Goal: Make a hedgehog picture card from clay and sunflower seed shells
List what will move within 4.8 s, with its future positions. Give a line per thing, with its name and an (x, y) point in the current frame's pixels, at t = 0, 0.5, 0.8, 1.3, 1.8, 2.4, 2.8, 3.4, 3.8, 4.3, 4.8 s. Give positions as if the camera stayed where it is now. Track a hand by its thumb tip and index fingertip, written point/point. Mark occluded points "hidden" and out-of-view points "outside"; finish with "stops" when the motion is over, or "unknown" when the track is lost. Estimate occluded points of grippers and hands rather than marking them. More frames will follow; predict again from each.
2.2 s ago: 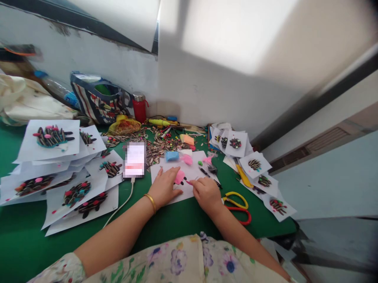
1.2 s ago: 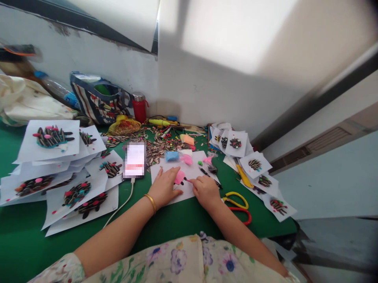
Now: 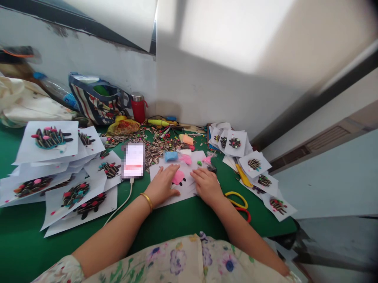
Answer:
blue clay packet: (171, 156) (171, 156) (171, 156) (171, 156) (171, 156) (171, 156) (171, 156) (171, 156) (171, 156) (174, 156) (189, 156)
pink clay packet: (186, 160) (186, 160) (186, 160) (186, 160) (186, 160) (191, 157) (187, 154) (186, 156) (186, 156) (187, 156) (195, 152)
left hand: (178, 191)/(180, 167) (172, 183)/(172, 163) (174, 184)/(176, 166) (175, 185)/(177, 166) (176, 184)/(178, 167) (175, 183)/(177, 166) (175, 184)/(176, 165) (176, 185)/(179, 169) (176, 179)/(177, 167) (172, 162)/(172, 153) (189, 159)/(188, 151)
right hand: (198, 182)/(191, 174) (192, 183)/(187, 179) (184, 180)/(179, 174) (186, 175)/(181, 170) (188, 173)/(184, 167) (195, 168)/(192, 163) (191, 164)/(188, 158) (190, 170)/(183, 166) (188, 173)/(183, 169) (191, 171)/(186, 165) (194, 170)/(192, 159)

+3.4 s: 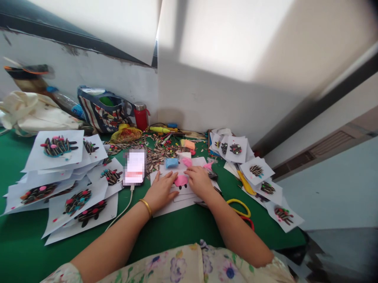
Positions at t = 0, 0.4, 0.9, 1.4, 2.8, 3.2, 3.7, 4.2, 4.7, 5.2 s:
blue clay packet: (172, 163) (172, 163) (175, 163) (190, 162) stops
pink clay packet: (187, 162) (187, 162) (188, 163) (196, 158) stops
handful of sunflower seed shells: hidden hidden hidden hidden (159, 145) (162, 159) (165, 174) (163, 173) (159, 174) (159, 174)
left hand: (176, 192)/(180, 176) (176, 186)/(177, 174) (173, 168)/(173, 160) (190, 166)/(188, 157) (159, 136)/(158, 139) (162, 151)/(160, 152) (164, 163)/(163, 163) (164, 163)/(162, 163) (159, 166)/(158, 166) (158, 165)/(158, 166)
right hand: (190, 177)/(184, 173) (189, 179)/(184, 176) (192, 178)/(187, 171) (195, 177)/(193, 165) (192, 182)/(186, 178) (190, 181)/(187, 178) (175, 186)/(174, 183) (178, 176)/(177, 176) (182, 180)/(179, 181) (189, 177)/(186, 178)

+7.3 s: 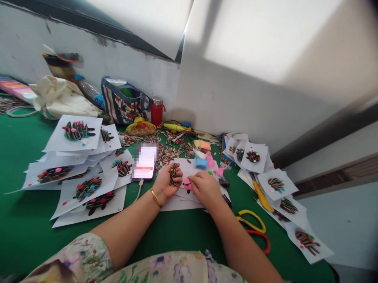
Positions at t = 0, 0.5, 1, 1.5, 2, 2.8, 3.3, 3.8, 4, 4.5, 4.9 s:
handful of sunflower seed shells: (174, 175) (181, 180) (182, 180) (174, 175) (174, 175) (176, 176) (180, 183) (175, 177) stops
left hand: (176, 164)/(177, 165) (185, 167)/(187, 170) (188, 167)/(190, 168) (176, 162)/(179, 162) (176, 162)/(179, 162) (178, 163)/(181, 164) (186, 169)/(188, 172) (178, 163)/(180, 164) unknown
right hand: (190, 180)/(187, 180) (188, 172)/(187, 175) (191, 171)/(190, 172) (193, 180)/(189, 180) (192, 182)/(186, 182) (191, 180)/(186, 179) (195, 173)/(194, 172) (193, 175)/(189, 174) (192, 176)/(187, 175) (192, 179)/(186, 178) (192, 179)/(186, 181)

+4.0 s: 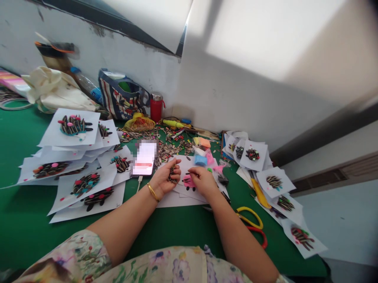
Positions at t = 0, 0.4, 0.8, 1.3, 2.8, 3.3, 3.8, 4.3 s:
right hand: (191, 173)/(186, 172) (191, 176)/(185, 175) (191, 176)/(185, 177) (191, 177)/(185, 177) (182, 177)/(178, 173) (194, 172)/(189, 171) (192, 174)/(186, 175) (191, 175)/(186, 175)

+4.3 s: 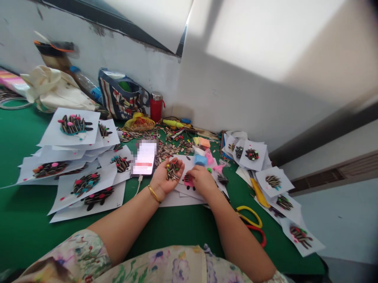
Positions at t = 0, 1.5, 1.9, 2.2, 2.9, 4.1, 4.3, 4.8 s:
right hand: (191, 175)/(186, 175) (195, 178)/(191, 178) (194, 184)/(191, 183) (191, 182)/(189, 183) (189, 182)/(189, 183) (200, 177)/(195, 176) (200, 177)/(194, 170) (197, 173)/(194, 173)

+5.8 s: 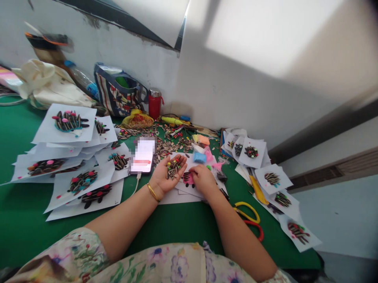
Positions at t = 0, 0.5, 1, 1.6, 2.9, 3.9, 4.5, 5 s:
handful of sunflower seed shells: (174, 167) (175, 170) (178, 174) (179, 174) (176, 169) (175, 170) (178, 173) (178, 173)
left hand: (171, 157)/(178, 155) (173, 159)/(181, 157) (179, 161)/(187, 160) (180, 162)/(188, 161) (172, 158)/(180, 156) (174, 159)/(182, 156) (179, 162)/(186, 161) (178, 162)/(186, 161)
right hand: (192, 172)/(188, 171) (192, 171)/(188, 168) (185, 173)/(182, 172) (186, 173)/(182, 172) (195, 175)/(191, 175) (189, 175)/(186, 172) (182, 178)/(178, 176) (186, 177)/(183, 176)

